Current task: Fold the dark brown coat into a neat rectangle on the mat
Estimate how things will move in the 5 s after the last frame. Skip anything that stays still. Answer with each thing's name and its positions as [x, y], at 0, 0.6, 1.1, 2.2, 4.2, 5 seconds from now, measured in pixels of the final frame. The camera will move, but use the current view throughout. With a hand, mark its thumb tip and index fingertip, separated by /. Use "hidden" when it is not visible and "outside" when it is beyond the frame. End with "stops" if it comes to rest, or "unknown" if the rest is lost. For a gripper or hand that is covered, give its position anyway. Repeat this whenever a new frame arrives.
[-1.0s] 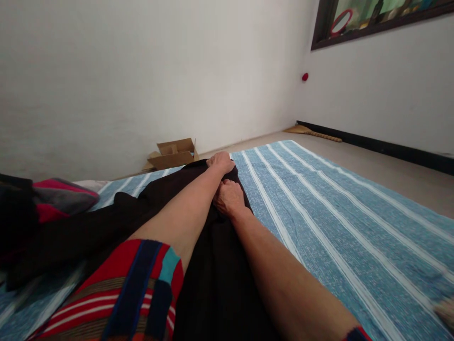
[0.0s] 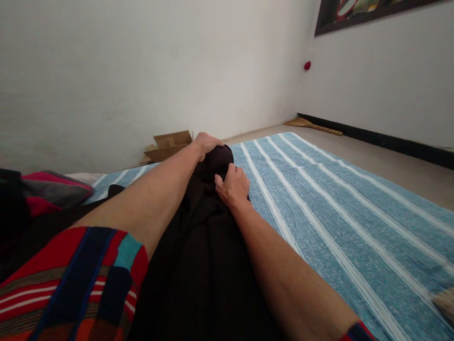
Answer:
dark brown coat: [202, 260] [195, 256] [193, 256] [202, 259] [224, 266] [192, 278]
left hand: [226, 146]/[220, 144] [206, 150]/[206, 153] [200, 151]/[197, 148] [207, 133]/[208, 126] [240, 180]/[233, 169] [178, 238]/[175, 214]
right hand: [217, 176]/[228, 171] [223, 175]/[229, 169] [218, 176]/[225, 174] [209, 153]/[216, 152] unknown

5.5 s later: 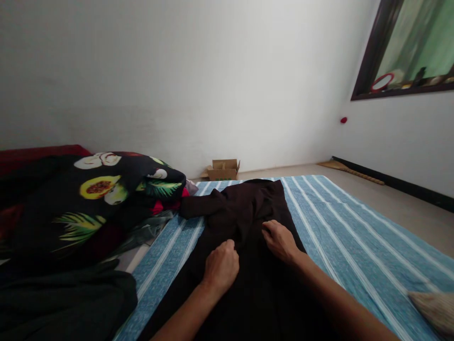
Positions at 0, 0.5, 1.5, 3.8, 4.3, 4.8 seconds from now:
dark brown coat: [248, 251] [246, 253] [240, 258] [237, 236] stops
right hand: [264, 230]/[261, 229] [257, 233]/[255, 239] [282, 239]/[276, 249] [266, 185]/[267, 186] stops

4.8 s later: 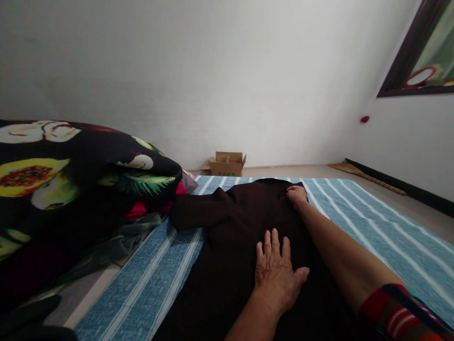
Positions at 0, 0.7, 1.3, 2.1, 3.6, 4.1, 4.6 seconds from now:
dark brown coat: [247, 258] [251, 254] [249, 254] [254, 290] [270, 255] [266, 253] [268, 251]
right hand: [284, 188]/[286, 187] [280, 206]/[279, 206] [276, 212]/[280, 207] [310, 298]/[303, 273] unknown

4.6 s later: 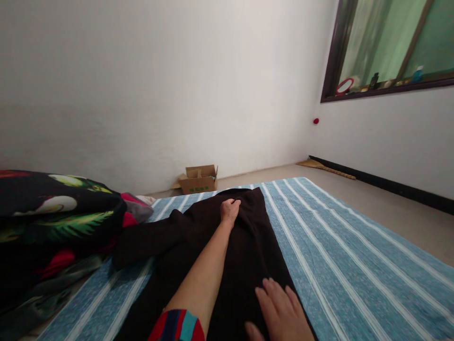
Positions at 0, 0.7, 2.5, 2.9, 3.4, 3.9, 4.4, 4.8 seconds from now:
dark brown coat: [228, 270] [238, 276] [240, 280] [241, 280] [242, 281] [233, 283] [212, 298] [198, 332]
left hand: [239, 201]/[238, 208] [238, 200]/[240, 209] [246, 209]/[246, 208] [245, 210]/[246, 209] [244, 211]/[248, 212] [253, 215]/[252, 212] [268, 242]/[257, 226] unknown

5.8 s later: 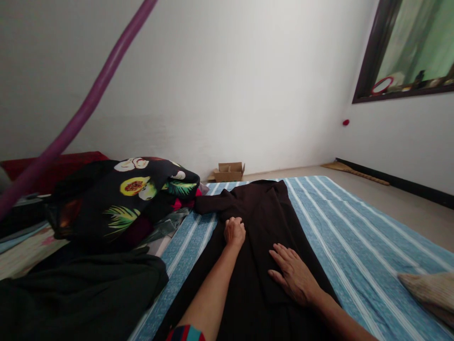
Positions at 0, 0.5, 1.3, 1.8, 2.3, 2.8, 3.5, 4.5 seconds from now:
dark brown coat: [252, 246] [252, 244] [244, 251] [242, 253] [252, 259] [258, 261] stops
left hand: [242, 224]/[242, 222] [244, 225]/[245, 225] [211, 260]/[212, 259] [206, 277]/[206, 272] [207, 285]/[209, 275] outside outside outside

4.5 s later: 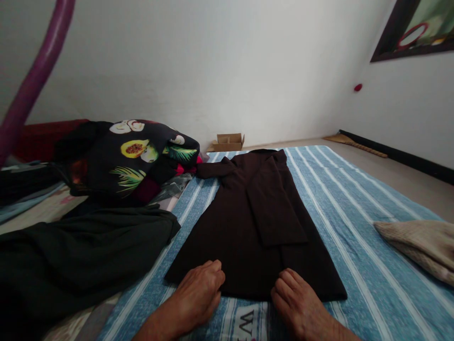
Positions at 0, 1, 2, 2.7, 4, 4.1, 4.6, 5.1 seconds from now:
dark brown coat: [254, 210] [251, 213] [245, 206] [239, 203] [246, 200] stops
left hand: [213, 289]/[219, 294] [272, 272]/[266, 240] [241, 229]/[234, 213] [240, 231]/[234, 213] [242, 189]/[239, 183] [241, 189]/[237, 183] [242, 184]/[240, 178] [245, 184]/[239, 179]
right hand: [272, 302]/[272, 306] [272, 268]/[271, 247] [271, 259]/[266, 241] [237, 213]/[241, 200] stops

